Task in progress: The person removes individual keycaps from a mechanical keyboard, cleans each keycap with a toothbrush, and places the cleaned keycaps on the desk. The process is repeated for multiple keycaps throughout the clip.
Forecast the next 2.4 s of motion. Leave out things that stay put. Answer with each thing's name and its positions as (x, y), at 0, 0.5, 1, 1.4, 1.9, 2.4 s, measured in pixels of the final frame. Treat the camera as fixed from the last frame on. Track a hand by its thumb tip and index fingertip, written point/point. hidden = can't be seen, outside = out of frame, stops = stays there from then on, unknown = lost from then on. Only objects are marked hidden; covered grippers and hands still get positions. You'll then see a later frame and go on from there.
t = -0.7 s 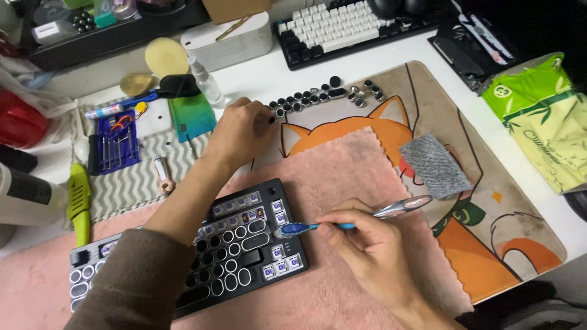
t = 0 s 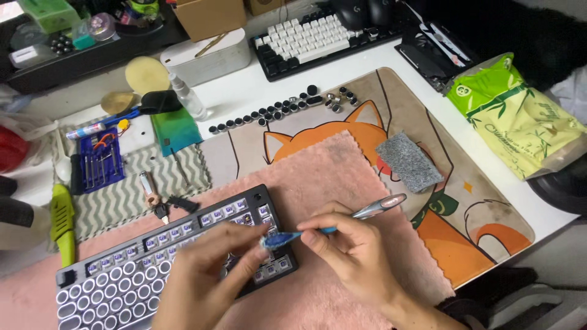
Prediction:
blue and silver toothbrush: (341, 221) (330, 249) (309, 264) (300, 271) (298, 268) (306, 258)
round black keycap with silver rim: (251, 198) (250, 281) (235, 320) (227, 326) (231, 318) (230, 312)
left hand: (267, 255)/(273, 227) (246, 288)/(238, 252) outside/(209, 281) (226, 329)/(202, 297) (225, 328)/(204, 282) (230, 328)/(217, 286)
right hand: (304, 236)/(298, 231) (294, 263)/(289, 255) (274, 283)/(271, 277) (271, 294)/(266, 287) (275, 283)/(272, 279) (278, 272)/(277, 265)

